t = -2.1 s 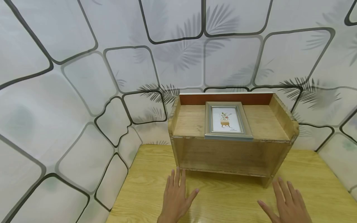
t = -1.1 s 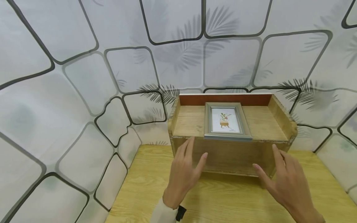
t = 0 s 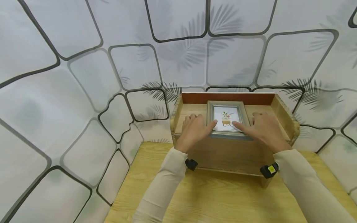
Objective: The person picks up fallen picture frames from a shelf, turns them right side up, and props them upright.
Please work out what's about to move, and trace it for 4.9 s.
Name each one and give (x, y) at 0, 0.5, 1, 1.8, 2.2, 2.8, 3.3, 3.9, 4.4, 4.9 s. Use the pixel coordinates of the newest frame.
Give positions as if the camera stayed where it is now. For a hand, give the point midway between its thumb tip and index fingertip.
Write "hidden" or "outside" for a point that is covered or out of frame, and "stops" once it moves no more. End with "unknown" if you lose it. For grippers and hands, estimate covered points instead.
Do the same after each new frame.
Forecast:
gray picture frame with plant print: (227, 119) (227, 119) (227, 119) (230, 112) (231, 109) (234, 104) (235, 99) (237, 98) stops
left hand: (210, 124) (213, 126) (212, 127) (214, 121) (214, 116) (213, 105) stops
right hand: (243, 124) (239, 121) (240, 121) (243, 113) (251, 107) (254, 103) (255, 100) (256, 99) (258, 100) (258, 95)

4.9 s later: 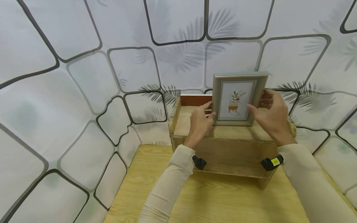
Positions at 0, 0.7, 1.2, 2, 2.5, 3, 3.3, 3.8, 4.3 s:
left hand: (213, 106) (214, 105) (215, 104) (218, 107) (220, 109) (223, 111) (225, 112) (228, 113) (229, 113)
right hand: (255, 97) (224, 77) (224, 79) (223, 79) (225, 79) (227, 80) stops

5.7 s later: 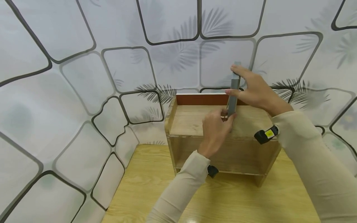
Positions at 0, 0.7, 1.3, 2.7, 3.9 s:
gray picture frame with plant print: (234, 96) (234, 97) (233, 99) (224, 101) (220, 100)
left hand: (233, 113) (234, 114) (226, 119) (207, 117) (207, 113)

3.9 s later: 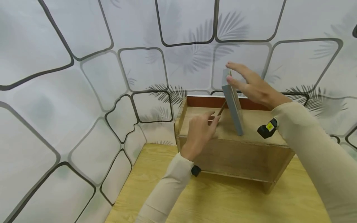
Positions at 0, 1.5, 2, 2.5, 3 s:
left hand: (219, 115) (238, 118) (234, 119) (229, 119) (226, 117)
right hand: (226, 72) (228, 74) (232, 75) (235, 75) (238, 75)

